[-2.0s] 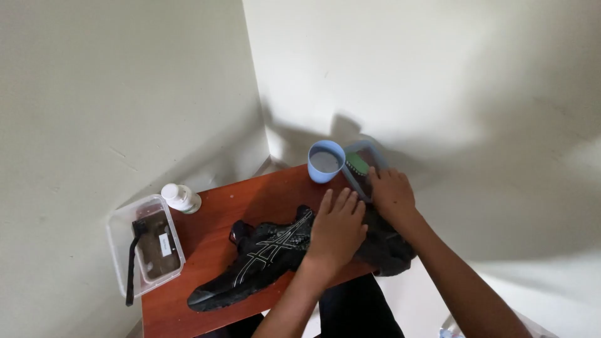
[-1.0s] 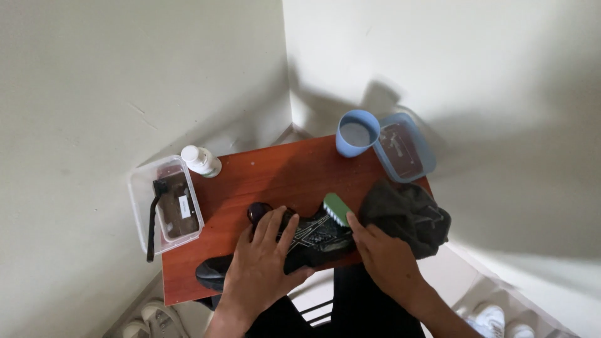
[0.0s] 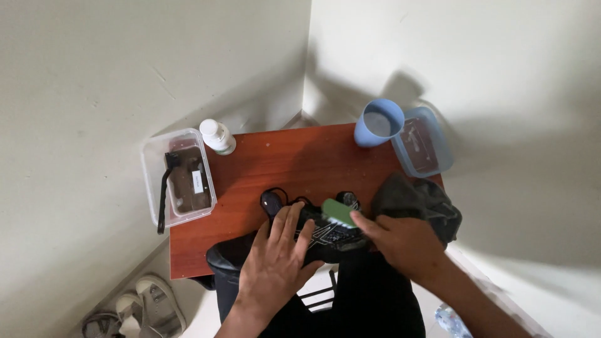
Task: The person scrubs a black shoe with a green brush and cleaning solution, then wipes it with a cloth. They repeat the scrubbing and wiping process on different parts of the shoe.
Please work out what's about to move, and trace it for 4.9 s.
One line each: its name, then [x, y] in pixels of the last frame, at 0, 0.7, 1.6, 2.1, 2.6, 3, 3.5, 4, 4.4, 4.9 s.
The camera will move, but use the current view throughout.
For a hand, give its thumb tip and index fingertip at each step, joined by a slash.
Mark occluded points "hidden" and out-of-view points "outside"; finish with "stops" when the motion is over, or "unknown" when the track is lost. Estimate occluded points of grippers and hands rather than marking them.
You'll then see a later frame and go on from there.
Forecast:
green scrub brush: [349, 219] [346, 201] [357, 223] [374, 225] [375, 227] [366, 212] [345, 219] [369, 220] [368, 220] [329, 216]
left hand: [323, 263]/[310, 220] [323, 263]/[306, 229] [328, 266]/[323, 213] [328, 261]/[313, 205] [328, 255]/[314, 201] [324, 253]/[311, 199] [322, 251]/[305, 192] [322, 251]/[306, 193] [323, 250]/[305, 190] [324, 249]/[304, 188]
right hand: [376, 240]/[353, 213] [368, 217]/[352, 197] [380, 251]/[364, 223] [401, 253]/[382, 222] [390, 248]/[381, 223] [379, 227]/[369, 204] [371, 240]/[350, 218] [405, 248]/[374, 216] [405, 248]/[372, 216] [355, 220]/[332, 213]

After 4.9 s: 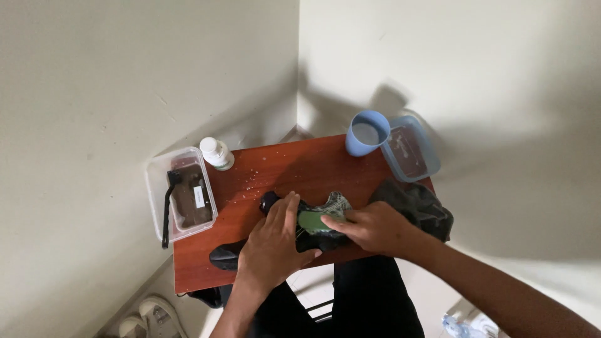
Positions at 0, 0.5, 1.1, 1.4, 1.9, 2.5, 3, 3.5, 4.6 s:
green scrub brush: [322, 223] [313, 211] [361, 218] [347, 203] [372, 236] [332, 197] [320, 217] [357, 219] [329, 206]
right hand: [348, 225]/[325, 220] [332, 224]/[312, 207] [382, 232]/[367, 211] [360, 216]/[347, 194] [383, 246]/[376, 230] [347, 213]/[336, 190] [348, 228]/[327, 215] [391, 223]/[358, 213] [346, 219]/[332, 198]

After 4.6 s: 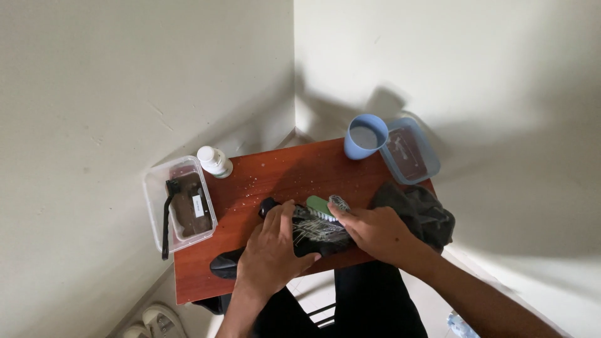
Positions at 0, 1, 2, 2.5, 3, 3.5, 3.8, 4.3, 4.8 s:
green scrub brush: [328, 211] [360, 218] [351, 215] [338, 200] [343, 211] [348, 225] [325, 221] [333, 228] [365, 235]
black sneaker with white stripes: [293, 239] [294, 241] [294, 237] [296, 242] [296, 243] [295, 249] [293, 253] [296, 257] [297, 248]
left hand: [318, 257]/[292, 205] [317, 259]/[294, 208] [316, 259]/[297, 211] [315, 258]/[298, 211] [319, 263]/[299, 214] [321, 270]/[302, 228] [320, 271]/[302, 234] [324, 278]/[308, 237] [321, 269]/[303, 229]
right hand: [345, 224]/[330, 203] [372, 227]/[359, 206] [367, 237]/[354, 208] [350, 210]/[335, 188] [356, 226]/[344, 202] [369, 240]/[351, 220] [346, 237]/[330, 215] [353, 244]/[338, 226] [390, 257]/[372, 230]

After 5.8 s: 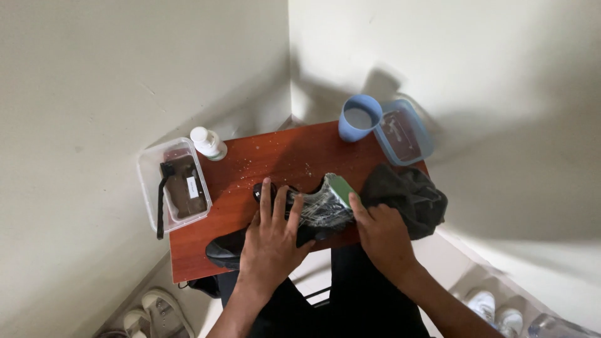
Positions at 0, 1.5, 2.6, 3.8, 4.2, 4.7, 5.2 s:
green scrub brush: [347, 196] [353, 206] [347, 191] [329, 180] [323, 213] [319, 203] [338, 204]
right hand: [360, 217]/[351, 195] [379, 212]/[355, 205] [358, 206]/[351, 183] [345, 194]/[335, 182] [350, 214]/[324, 212] [344, 213]/[318, 197] [359, 216]/[340, 198]

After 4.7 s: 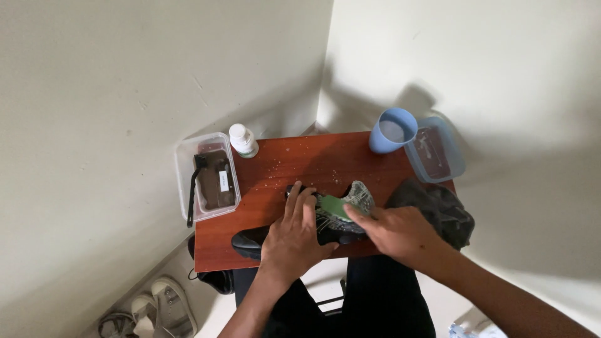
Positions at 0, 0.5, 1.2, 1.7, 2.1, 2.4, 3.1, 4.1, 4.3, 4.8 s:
green scrub brush: [344, 210] [361, 214] [350, 211] [382, 215] [373, 216] [367, 190] [377, 184] [268, 177] [260, 181] [264, 182]
left hand: [336, 246]/[315, 197] [337, 248]/[317, 197] [337, 247]/[317, 194] [336, 247]/[315, 193] [337, 244]/[316, 190] [335, 244]/[320, 196] [334, 241]/[316, 186] [269, 216]/[248, 196] [272, 215]/[252, 194] [353, 209]/[345, 186]
right hand: [367, 224]/[344, 205] [382, 228]/[365, 208] [379, 221]/[354, 206] [415, 215]/[388, 209] [401, 229]/[375, 208] [378, 207]/[370, 183] [383, 192]/[378, 181] [267, 188]/[272, 189] [261, 195]/[262, 194] [364, 191]/[348, 177]

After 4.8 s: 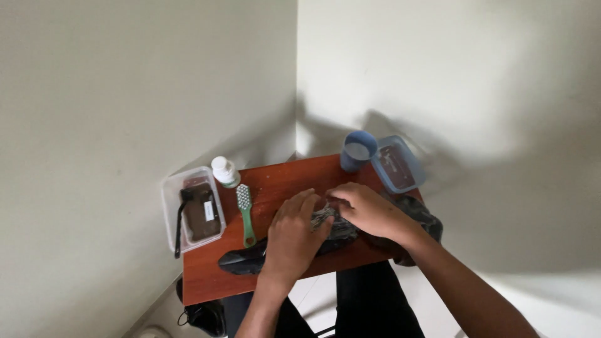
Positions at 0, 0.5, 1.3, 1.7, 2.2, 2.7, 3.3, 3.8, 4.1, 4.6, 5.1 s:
dark grey cloth: [416, 221] [409, 231] [412, 228] [407, 220] [366, 222] [362, 228] [359, 228] [363, 220] [368, 220] [366, 224] [368, 227]
left hand: [330, 221]/[320, 201] [399, 231]/[408, 219] [410, 218]/[403, 223] [405, 194]/[400, 200] [306, 210]/[295, 221] [292, 238]/[279, 210] [296, 237]/[284, 217] [294, 237]/[285, 231] [290, 232]/[281, 219] [290, 230]/[276, 214] [292, 229]/[276, 215]
right hand: [338, 205]/[323, 194] [430, 232]/[425, 215] [414, 228]/[420, 217] [385, 244]/[409, 211] [345, 228]/[339, 205] [321, 232]/[312, 207] [327, 225]/[319, 200] [331, 224]/[311, 210] [310, 235]/[295, 213] [306, 232]/[289, 220] [315, 253]/[308, 239]

